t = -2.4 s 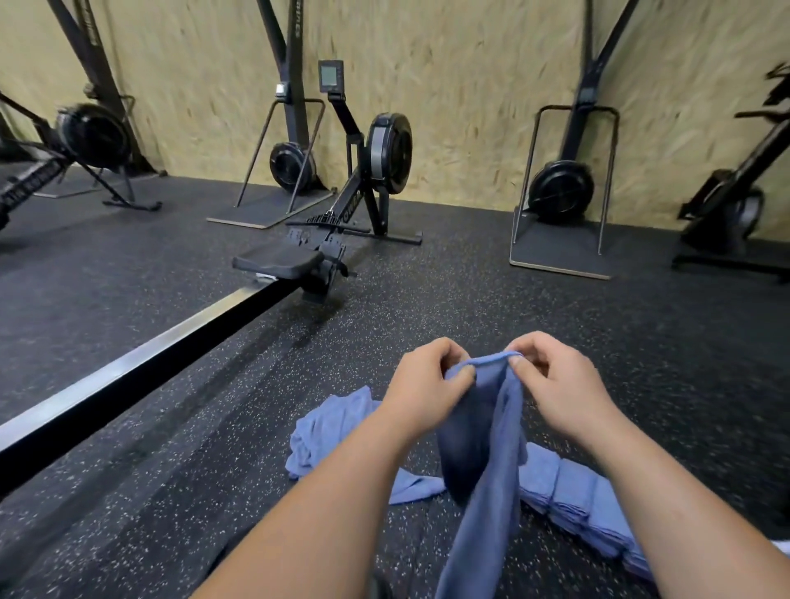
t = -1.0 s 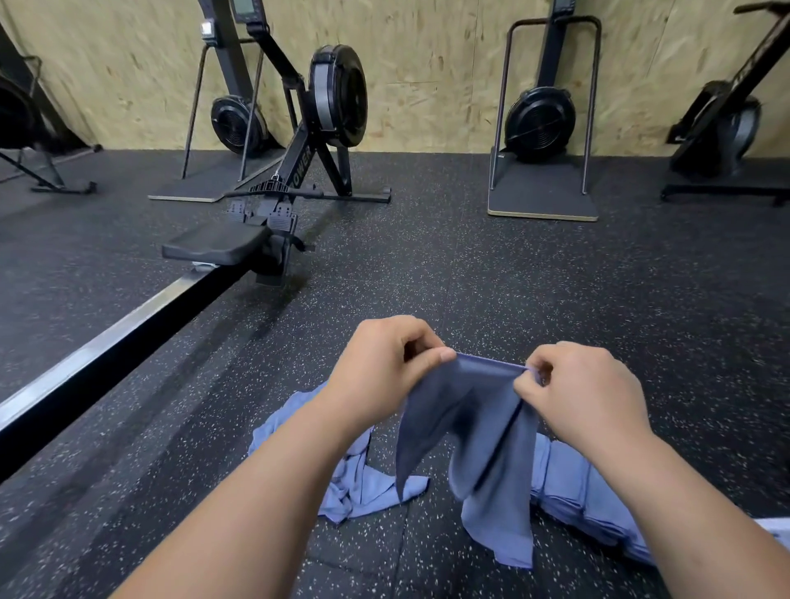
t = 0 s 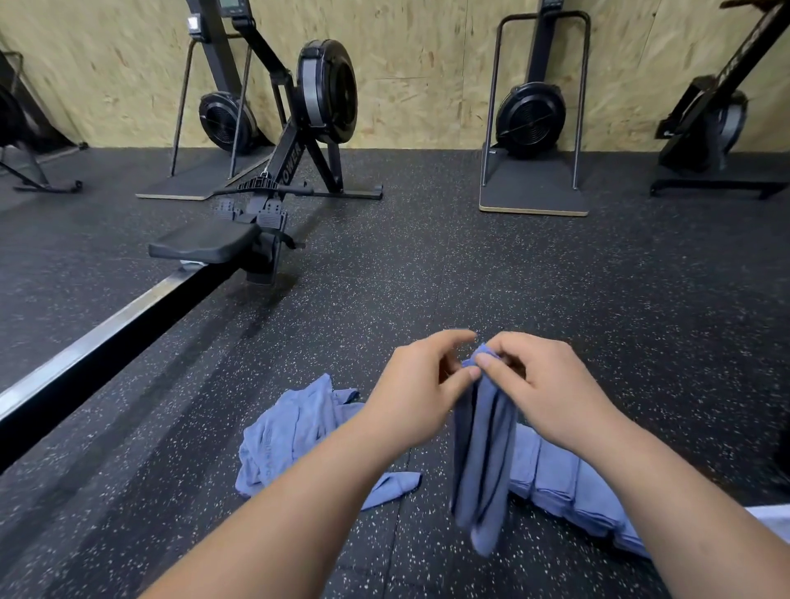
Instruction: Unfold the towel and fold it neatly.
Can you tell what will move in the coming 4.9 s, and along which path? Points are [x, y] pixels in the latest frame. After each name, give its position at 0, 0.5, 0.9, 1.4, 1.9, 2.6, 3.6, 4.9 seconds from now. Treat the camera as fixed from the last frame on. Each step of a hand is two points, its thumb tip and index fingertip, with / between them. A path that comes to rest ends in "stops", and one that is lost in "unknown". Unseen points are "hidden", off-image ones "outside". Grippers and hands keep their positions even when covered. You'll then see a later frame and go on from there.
blue microfiber towel: [484, 445] [472, 445] [483, 390] [479, 444] [459, 412] [467, 427] [468, 447] [454, 384]
left hand: [476, 368]/[479, 338] [468, 366]/[464, 368] [404, 333]/[402, 340] [473, 379]/[476, 369] [447, 343]/[448, 351] [422, 340]/[423, 334] [464, 370]/[471, 357] [345, 315]/[353, 309]
right hand: [482, 360]/[483, 373] [498, 370]/[499, 375] [562, 352]/[548, 354] [485, 370]/[485, 363] [530, 381]/[521, 380] [517, 358]/[497, 352] [476, 383]/[476, 362] [573, 352]/[586, 358]

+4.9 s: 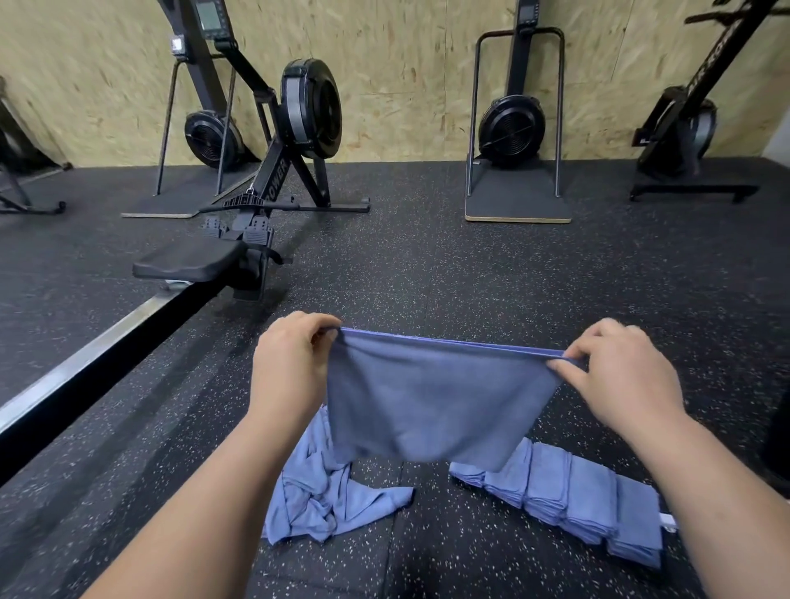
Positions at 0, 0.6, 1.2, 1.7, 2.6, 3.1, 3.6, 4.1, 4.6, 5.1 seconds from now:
blue microfiber towel: [438, 398] [444, 385] [449, 381] [455, 400] [445, 446] [452, 419] [454, 419] [440, 414] [436, 419] [454, 433]
left hand: [327, 332]/[335, 326] [323, 347]/[327, 343] [314, 325]/[316, 328] [344, 339]/[345, 347] [437, 376]/[442, 377] [415, 378]/[424, 363] [395, 359]/[396, 356] [382, 371]/[382, 370] [373, 359]/[380, 355] [425, 391]/[427, 357]
right hand: [555, 360]/[567, 367] [564, 344]/[559, 322] [570, 315]/[571, 315] [549, 331]/[548, 338] [450, 380]/[445, 373] [470, 361]/[467, 354] [507, 355]/[508, 355] [495, 371]/[497, 372] [493, 372]/[497, 373] [464, 381]/[468, 378]

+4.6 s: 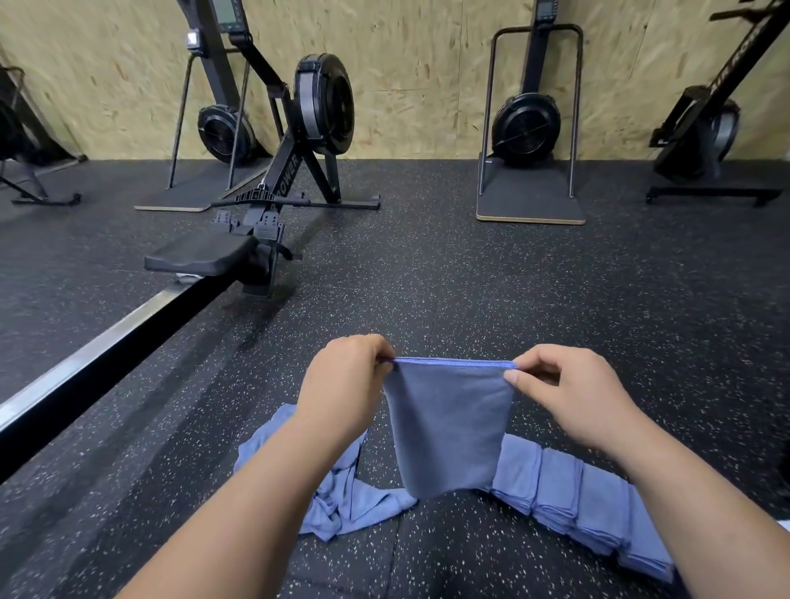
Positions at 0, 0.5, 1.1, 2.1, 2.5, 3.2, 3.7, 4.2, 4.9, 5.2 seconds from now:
blue microfiber towel: [448, 425] [468, 440] [450, 458] [446, 380] [460, 373] [465, 383] [466, 384] [471, 377] [476, 389] [480, 380]
left hand: [385, 361]/[392, 357] [438, 396]/[441, 361] [459, 391]/[452, 388] [350, 312]/[353, 313] [334, 307]/[337, 312] [346, 340]/[337, 327] [343, 348]/[329, 328] [376, 375]/[386, 341] [393, 390]/[393, 369] [376, 347]/[378, 355]
right hand: [509, 378]/[513, 379] [479, 387]/[484, 384] [466, 419]/[462, 402] [530, 384]/[540, 385] [564, 317]/[565, 339] [565, 341]/[582, 302] [564, 336]/[555, 311] [557, 378]/[544, 336] [564, 372]/[556, 350] [569, 342]/[560, 346]

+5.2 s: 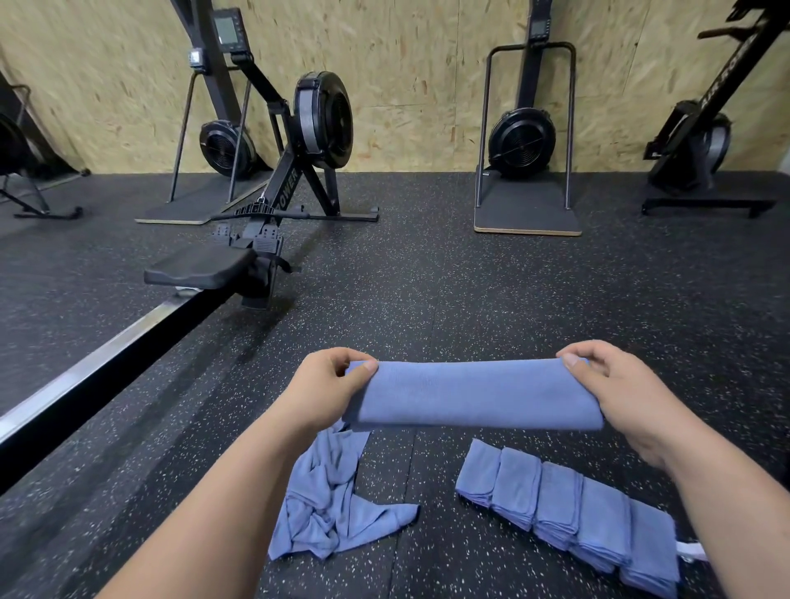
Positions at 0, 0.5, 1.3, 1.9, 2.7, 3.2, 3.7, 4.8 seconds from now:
blue microfiber towel: [475, 394] [461, 397] [463, 394] [457, 379] [478, 394] [491, 421] [501, 425] [478, 500]
left hand: [372, 362]/[374, 369] [371, 353]/[371, 365] [371, 358]/[359, 390] [447, 391]/[445, 375] [450, 386]/[444, 389] [463, 388]/[448, 427] [481, 427]/[469, 402] [456, 509]/[473, 476]
right hand: [564, 356]/[555, 360] [541, 381]/[532, 375] [554, 363]/[561, 397] [469, 381]/[473, 379] [499, 364]/[497, 358] [504, 390]/[506, 368] [528, 441]/[555, 394] [493, 513]/[492, 473]

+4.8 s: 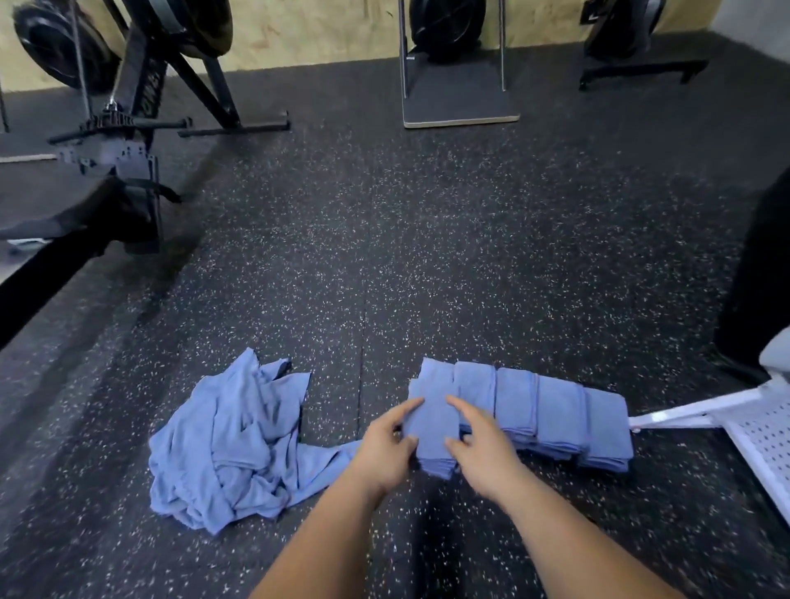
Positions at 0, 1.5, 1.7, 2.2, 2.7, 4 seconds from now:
blue microfiber towel: [433, 424] [438, 391] stops
blue microfiber towel: hidden hidden hidden [196, 439] [179, 444] outside
left hand: [408, 444]/[423, 405] [418, 403]/[414, 374] [376, 425]/[371, 395] [243, 516]/[237, 480] [196, 506]/[212, 487] [289, 505]/[292, 491]
right hand: [449, 440]/[444, 398] [438, 397]/[439, 372] [403, 394]/[401, 367] [317, 463]/[310, 435] [306, 464]/[301, 444] [318, 501]/[354, 536]

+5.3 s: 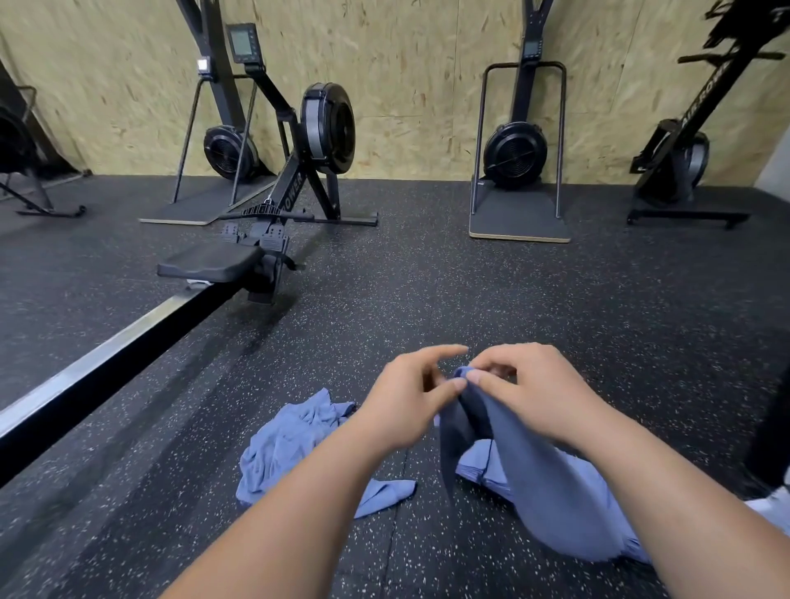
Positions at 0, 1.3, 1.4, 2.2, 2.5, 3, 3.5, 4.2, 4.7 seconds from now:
blue microfiber towel: [525, 469] [444, 441] [461, 444] [460, 444] [466, 461] [451, 383] [461, 414] [462, 383] [486, 422]
left hand: [461, 382]/[468, 357] [392, 353]/[395, 345] [405, 357]/[410, 348] [463, 377]/[459, 362] [431, 358]/[440, 344] [351, 333]/[374, 335] [388, 347]/[397, 341] [360, 331]/[364, 324] [397, 348]/[392, 354]
right hand: [471, 375]/[469, 378] [516, 358]/[506, 354] [503, 371]/[484, 359] [461, 380]/[480, 377] [472, 402]/[479, 390] [539, 369]/[544, 364] [557, 364]/[556, 362] [562, 340]/[566, 340] [567, 330]/[567, 341]

